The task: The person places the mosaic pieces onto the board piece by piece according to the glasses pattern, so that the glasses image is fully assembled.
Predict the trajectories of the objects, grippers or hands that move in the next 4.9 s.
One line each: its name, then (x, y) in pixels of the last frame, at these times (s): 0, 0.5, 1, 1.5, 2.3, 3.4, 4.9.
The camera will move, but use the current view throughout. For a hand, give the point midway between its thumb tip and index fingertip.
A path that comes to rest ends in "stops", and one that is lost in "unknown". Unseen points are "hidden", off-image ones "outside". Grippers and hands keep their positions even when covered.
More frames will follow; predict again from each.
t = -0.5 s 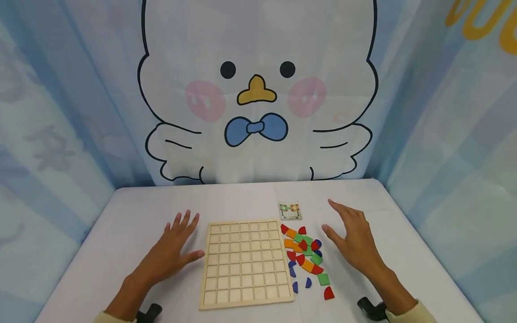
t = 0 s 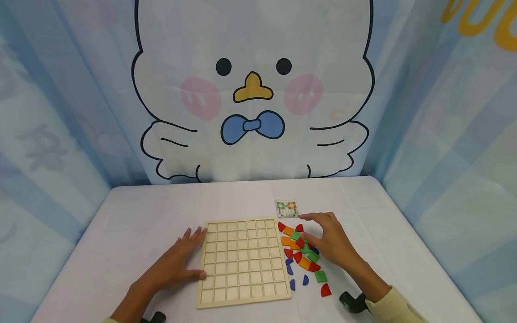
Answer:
orange square tile: (288, 231) (288, 231) (287, 231) (288, 230) (273, 239) stops
right hand: (301, 224) (288, 227) (287, 229) (286, 226) (276, 237) (285, 224) (281, 225)

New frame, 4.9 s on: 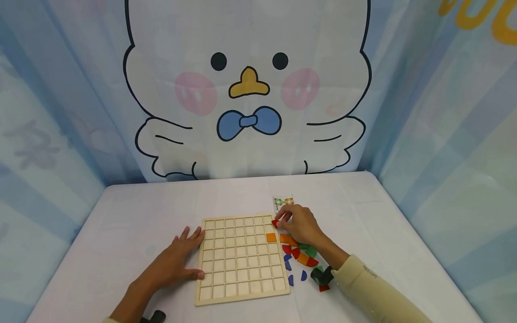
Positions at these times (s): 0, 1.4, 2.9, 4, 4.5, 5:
orange square tile: (284, 239) (284, 239) (273, 227) (259, 229) stops
right hand: (278, 221) (282, 225) (275, 224) (263, 225) (284, 217) (297, 220)

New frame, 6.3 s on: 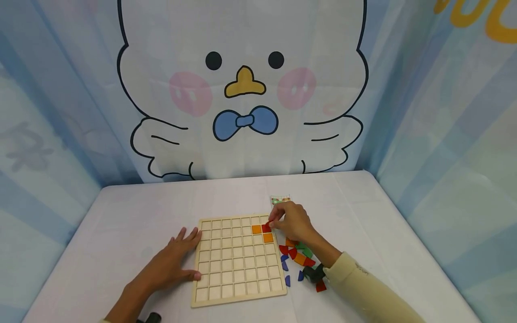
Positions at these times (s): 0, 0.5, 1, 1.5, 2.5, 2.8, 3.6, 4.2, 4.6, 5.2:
red quarter-circle tile: (269, 224) (249, 229) stops
orange square tile: (290, 242) hidden hidden hidden (290, 241) (287, 240) (283, 239) (270, 237) (254, 239) (247, 240)
right hand: (271, 222) (251, 226) (249, 227) (255, 222) (288, 239) (287, 238) (284, 236) (272, 234) (256, 235) (251, 237)

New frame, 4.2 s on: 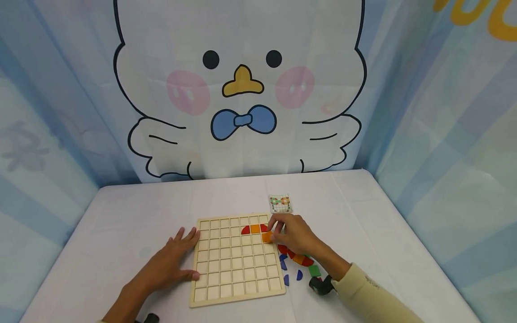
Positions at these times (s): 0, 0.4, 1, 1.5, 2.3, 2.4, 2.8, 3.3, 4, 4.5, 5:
orange square tile: (269, 237) (252, 239) (246, 239) stops
red quarter-circle tile: (282, 249) (282, 249) (282, 249) (282, 249) (282, 249) (282, 249) (281, 248) (281, 244) (264, 242) (246, 247) (245, 248)
right hand: (270, 233) (255, 235) (249, 237) (250, 236) (280, 228) (282, 232) (283, 245) (282, 243) (265, 241) (248, 245) (248, 245)

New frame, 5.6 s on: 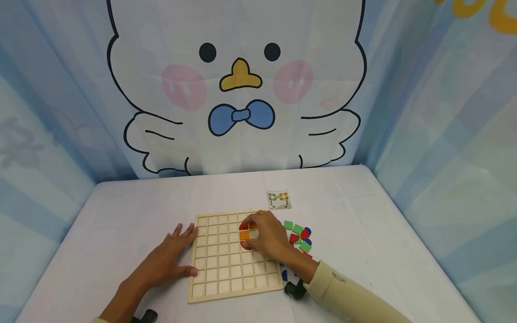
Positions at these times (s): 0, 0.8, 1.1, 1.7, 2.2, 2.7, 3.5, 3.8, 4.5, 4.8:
orange square tile: (297, 254) (297, 254) (297, 254) (297, 254) (297, 254) (297, 254) (294, 254) (295, 256) (287, 251) (271, 243)
right hand: (244, 233) (249, 227) (259, 225) (285, 227) (289, 230) (295, 244) (294, 253) (295, 256) (290, 248) (273, 240)

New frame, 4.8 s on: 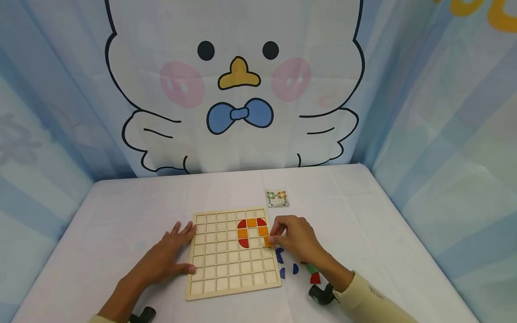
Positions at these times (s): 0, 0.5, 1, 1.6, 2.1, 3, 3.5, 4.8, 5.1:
orange square tile: (269, 241) (254, 239) stops
red quarter-circle tile: (290, 236) (290, 236) (290, 236) (290, 236) (289, 234) (272, 235) (263, 239) stops
right hand: (271, 238) (257, 235) (257, 238) (277, 225) (289, 232) (276, 232) (265, 236) (284, 232) (281, 243)

